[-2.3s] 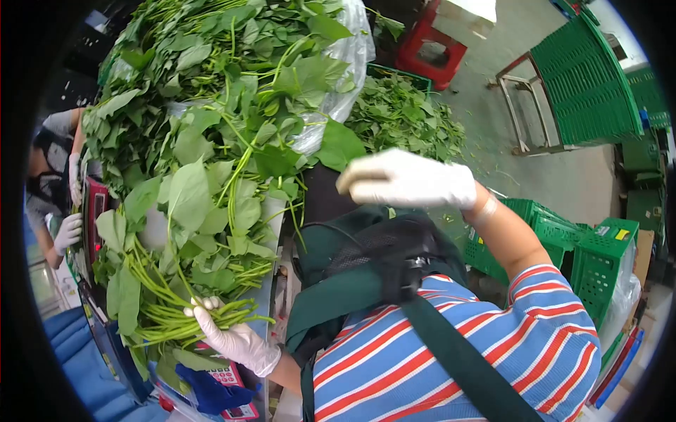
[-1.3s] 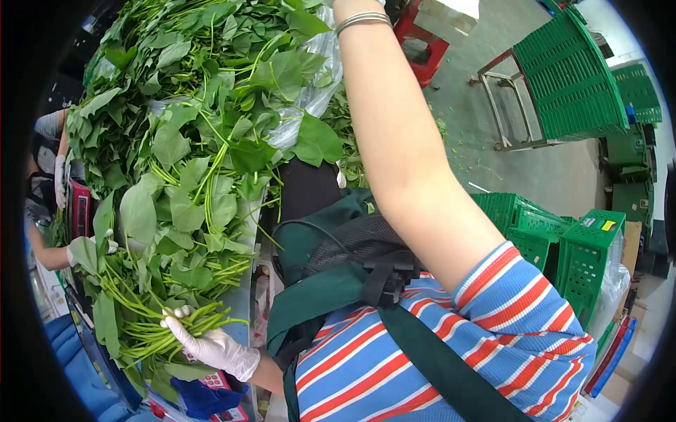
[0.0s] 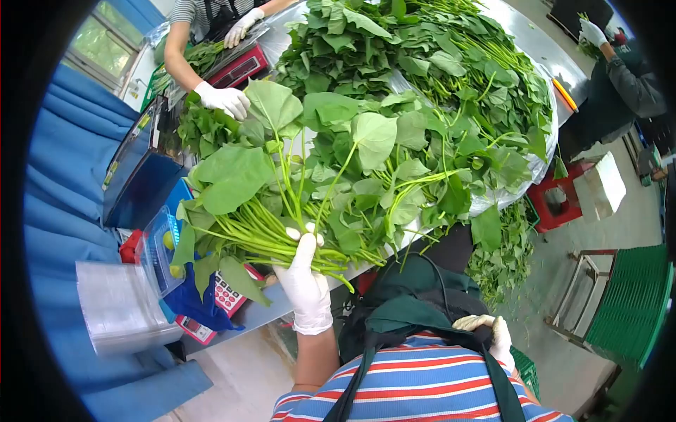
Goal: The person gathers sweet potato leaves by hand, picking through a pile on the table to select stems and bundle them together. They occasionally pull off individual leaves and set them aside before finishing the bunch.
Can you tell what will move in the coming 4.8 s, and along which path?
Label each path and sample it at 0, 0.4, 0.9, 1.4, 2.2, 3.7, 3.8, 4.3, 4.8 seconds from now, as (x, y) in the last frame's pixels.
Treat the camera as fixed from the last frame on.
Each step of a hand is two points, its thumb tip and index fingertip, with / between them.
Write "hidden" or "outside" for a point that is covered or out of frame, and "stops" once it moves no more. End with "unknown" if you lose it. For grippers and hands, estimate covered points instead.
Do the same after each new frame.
bunch of sweet potato leaves: (259, 211) (252, 214) (259, 217) (298, 222) (198, 248) (221, 244) (227, 231) (266, 205) (286, 198)
curved sweet potato sprig: hidden hidden hidden hidden hidden (311, 187) (319, 122) (332, 125) (374, 161)
left hand: (310, 240)/(292, 235) (307, 242)/(288, 240) (317, 248)/(296, 245) (364, 258)/(348, 250) (259, 259)/(244, 260) (275, 256)/(261, 255) (285, 247)/(271, 246) (333, 227)/(314, 219) (317, 225)/(331, 208)
right hand: (501, 318)/(464, 335) (505, 304)/(466, 330) (471, 283)/(458, 281) (407, 237)/(398, 238) (437, 225)/(427, 212) (371, 214)/(367, 217) (386, 197)/(379, 194) (371, 227)/(367, 219) (380, 232)/(376, 228)

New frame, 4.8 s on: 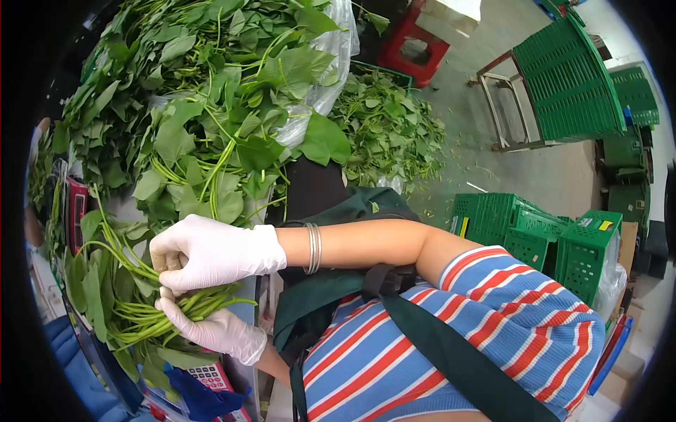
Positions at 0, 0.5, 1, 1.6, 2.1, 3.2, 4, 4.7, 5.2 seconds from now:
bunch of sweet potato leaves: (127, 311) (128, 308) (135, 293) (141, 264) (131, 264) (128, 285) (123, 264) (131, 275) (134, 259)
curved sweet potato sprig: (116, 245) (121, 229) (133, 179) (133, 189) (127, 196) hidden hidden hidden hidden
left hand: (159, 306)/(160, 280) (169, 291)/(173, 281) (185, 270)/(174, 278) (202, 257)/(188, 262) (191, 261)/(176, 264) (177, 277)/(168, 283) (179, 297)/(171, 287) (169, 268)/(166, 261) (187, 262)/(178, 260)
right hand: (170, 285)/(175, 278) (174, 263)/(178, 261) (218, 236)/(217, 234) (292, 157)/(289, 154) (439, 239)/(443, 240) (158, 251)/(173, 245) (173, 254)/(170, 251) (189, 256)/(185, 250) (205, 253)/(211, 237)

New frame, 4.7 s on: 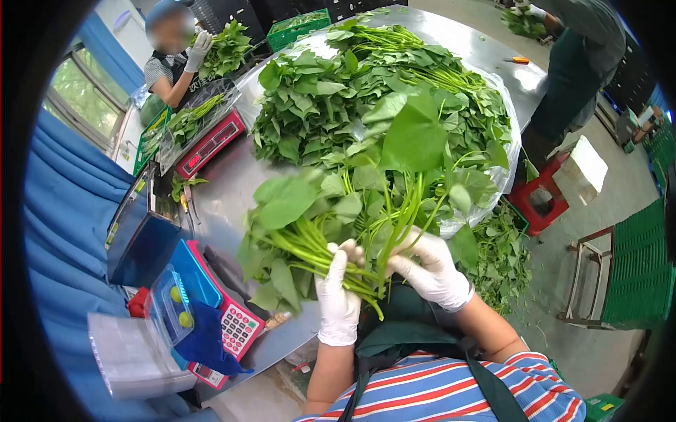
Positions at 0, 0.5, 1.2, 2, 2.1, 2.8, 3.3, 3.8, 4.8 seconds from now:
bunch of sweet potato leaves: (298, 232) (321, 228) (290, 217) (303, 240) (305, 246) (260, 258) (223, 279) (226, 281) (304, 216)
sweet potato stem with broad leaves: hidden hidden hidden hidden hidden (455, 158) (512, 192) hidden hidden
single sweet potato leaf: hidden (418, 204) (415, 242) hidden hidden hidden hidden hidden hidden
left hand: (339, 255)/(336, 248) (369, 262)/(358, 256) (352, 241)/(336, 240) (354, 268)/(346, 262) (359, 270)/(350, 263) (328, 276)/(312, 272) (269, 292)/(262, 291) (271, 293)/(263, 294) (380, 241)/(356, 236)
right hand: (389, 262)/(387, 257) (384, 267)/(393, 261) (394, 269)/(388, 263) (458, 258)/(452, 235) (410, 278)/(407, 252) (467, 220)/(468, 234) (532, 211)/(540, 204) (415, 201)/(413, 191) (378, 225)/(369, 221)

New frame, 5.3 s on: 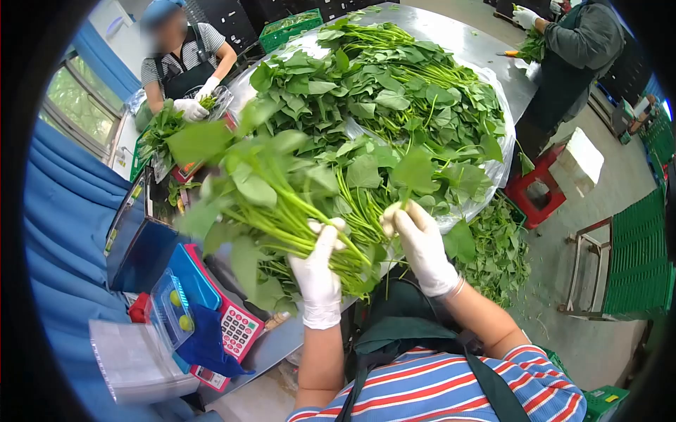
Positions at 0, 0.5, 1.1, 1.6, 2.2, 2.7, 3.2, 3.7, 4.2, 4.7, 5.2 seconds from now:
bunch of sweet potato leaves: (269, 211) (309, 212) (298, 221) (245, 226) (308, 214) (245, 237) (239, 244) (249, 240) (254, 242) (274, 226) (286, 219)
single sweet potato leaf: (414, 174) (400, 177) (436, 202) (442, 218) hidden hidden hidden hidden hidden hidden hidden
leafy sweet potato sprig: hidden hidden hidden hidden hidden hidden (350, 194) (354, 119) (321, 157) hidden hidden
left hand: (329, 231)/(316, 225) (352, 246)/(343, 244) (350, 242)/(333, 239) (307, 238)/(288, 239) (382, 257)/(358, 253) (295, 241)/(285, 243) (281, 256)/(271, 245) (295, 244)/(295, 246) (331, 244)/(314, 243) (339, 242)/(314, 245) (347, 245)/(327, 242)
right hand: (392, 219)/(382, 226) (371, 225)/(361, 213) (406, 226)/(393, 227) (443, 237)/(435, 243) (422, 234)/(417, 217) (450, 239)/(445, 226) (360, 211)/(364, 208) (361, 184)/(359, 181) (348, 230)/(352, 217) (357, 245)/(357, 233) (360, 236)/(362, 228)

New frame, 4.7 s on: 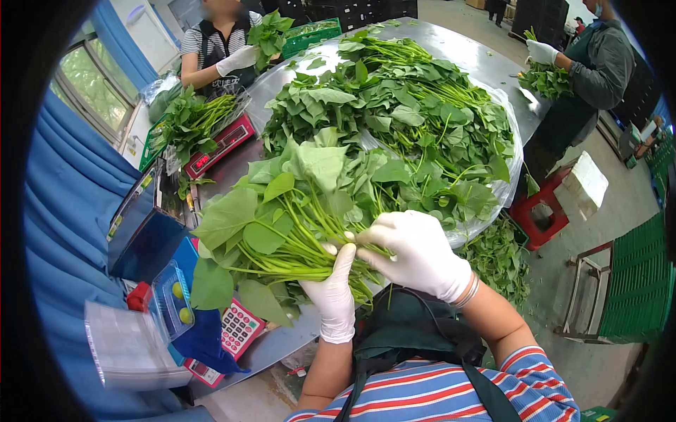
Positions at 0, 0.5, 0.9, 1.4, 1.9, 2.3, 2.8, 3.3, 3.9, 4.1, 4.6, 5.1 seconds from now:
bunch of sweet potato leaves: (290, 227) (303, 222) (322, 214) (334, 216) (300, 225) (283, 218) (317, 227) (262, 232) (288, 245) (303, 236) (302, 237) (288, 245)
single sweet potato leaf: hidden hidden hidden hidden (413, 209) (507, 207) hidden hidden hidden hidden hidden hidden
leafy sweet potato sprig: hidden hidden hidden hidden hidden hidden hidden hidden (394, 157) (359, 151) hidden hidden
left hand: (352, 247)/(328, 248) (359, 251)/(340, 247) (361, 255)/(346, 246) (372, 249)/(359, 246) (328, 237)/(324, 235) (328, 248)/(311, 247) (371, 262)/(351, 263) (320, 249)/(303, 251) (361, 257)/(346, 257) (371, 259)/(359, 244) (347, 258)/(341, 249) (333, 254)/(328, 250)
right hand: (369, 251)/(370, 240) (373, 242)/(376, 235) (381, 247)/(388, 236) (392, 241)/(382, 236) (422, 241)/(409, 256) (500, 235)/(510, 226) (383, 272)/(381, 257) (483, 219)/(461, 203) (424, 243)/(418, 243) (403, 259)/(396, 262) (387, 276)/(379, 283) (372, 294)/(391, 299)

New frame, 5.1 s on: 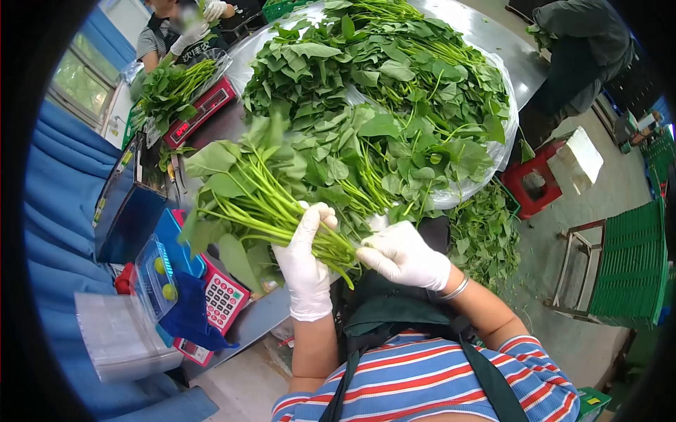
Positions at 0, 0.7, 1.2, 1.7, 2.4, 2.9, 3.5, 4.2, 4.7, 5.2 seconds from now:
bunch of sweet potato leaves: (264, 203) (205, 221) (266, 194) (248, 203) (275, 193) (278, 193) (245, 195) (250, 197) (248, 194) (256, 193)
handful of sweet potato stems: hidden hidden hidden hidden hidden hidden (367, 167) (338, 117) (344, 145) (302, 154)
left hand: (314, 211)/(309, 207) (233, 229)/(230, 214) (324, 213)/(306, 201) (318, 213)/(299, 202) (341, 223)/(319, 203) (330, 217)/(318, 206) (282, 208)/(278, 196) (285, 205)/(290, 200) (291, 204)/(289, 201) (317, 205)/(295, 202)
right hand: (360, 256)/(381, 262) (369, 195)/(371, 187) (357, 209)/(355, 191) (368, 218)/(361, 210) (330, 211)/(334, 196) (355, 225)/(354, 222) (418, 182)/(410, 175) (383, 174)/(384, 169) (367, 187)/(365, 179) (346, 219)/(346, 206)

